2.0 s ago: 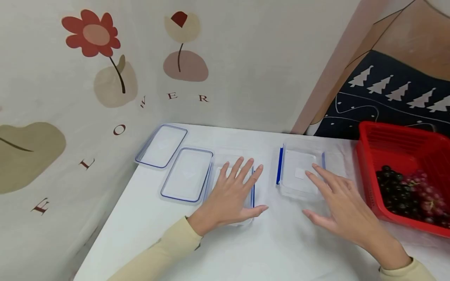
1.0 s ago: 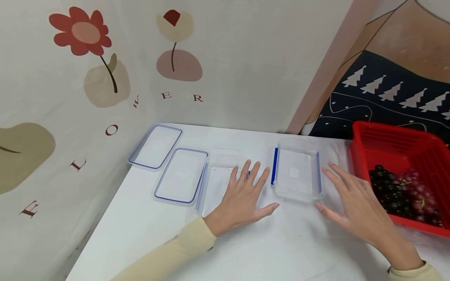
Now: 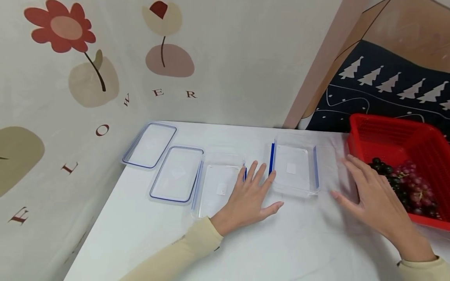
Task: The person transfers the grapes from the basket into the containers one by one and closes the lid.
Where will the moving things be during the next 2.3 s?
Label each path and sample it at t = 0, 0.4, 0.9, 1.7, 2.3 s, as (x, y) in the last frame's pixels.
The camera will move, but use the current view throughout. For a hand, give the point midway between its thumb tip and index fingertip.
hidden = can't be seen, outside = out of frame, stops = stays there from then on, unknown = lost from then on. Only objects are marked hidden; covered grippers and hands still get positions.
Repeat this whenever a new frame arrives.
left hand: (273, 188) (273, 190) (273, 192) (274, 198) (271, 190)
right hand: (332, 177) (341, 174) (353, 170) (373, 166) (392, 164)

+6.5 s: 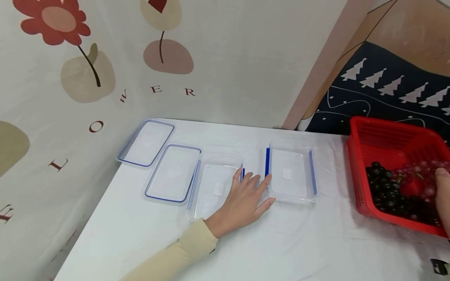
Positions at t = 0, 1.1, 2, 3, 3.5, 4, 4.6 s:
light red grape bunch: (426, 175) (409, 171) (370, 168) (340, 165) (329, 165) (317, 166) (307, 170)
right hand: (448, 168) (410, 165) (370, 161) (336, 158) (325, 158) (311, 160) (299, 167)

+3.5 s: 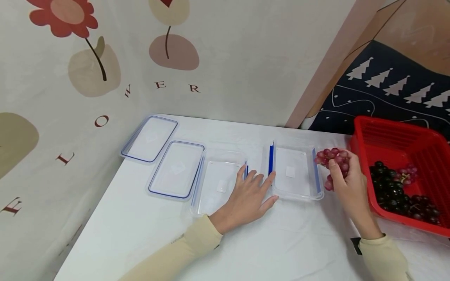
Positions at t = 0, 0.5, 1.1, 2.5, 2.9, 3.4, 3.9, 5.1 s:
light red grape bunch: (334, 164) (322, 164) (311, 168) (289, 184) (290, 186) stops
right hand: (330, 157) (315, 158) (303, 165) (286, 183) (286, 184) (287, 184) (294, 174) (328, 163)

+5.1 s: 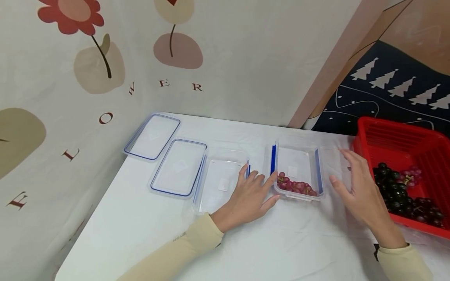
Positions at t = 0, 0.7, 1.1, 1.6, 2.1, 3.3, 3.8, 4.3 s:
right hand: (330, 163) (345, 160) (355, 161) (363, 163) (373, 163) (396, 164) (406, 165) (419, 170)

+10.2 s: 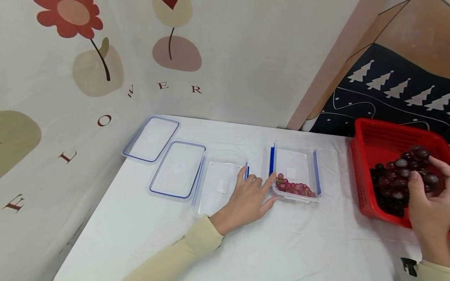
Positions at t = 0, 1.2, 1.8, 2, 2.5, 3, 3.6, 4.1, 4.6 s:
dark purple grape bunch: (408, 173) (336, 166) (317, 163) (314, 163) (299, 163) (291, 168) stops
right hand: (418, 165) (336, 157) (315, 155) (310, 156) (296, 161) (286, 168) (288, 160) (288, 163) (288, 166)

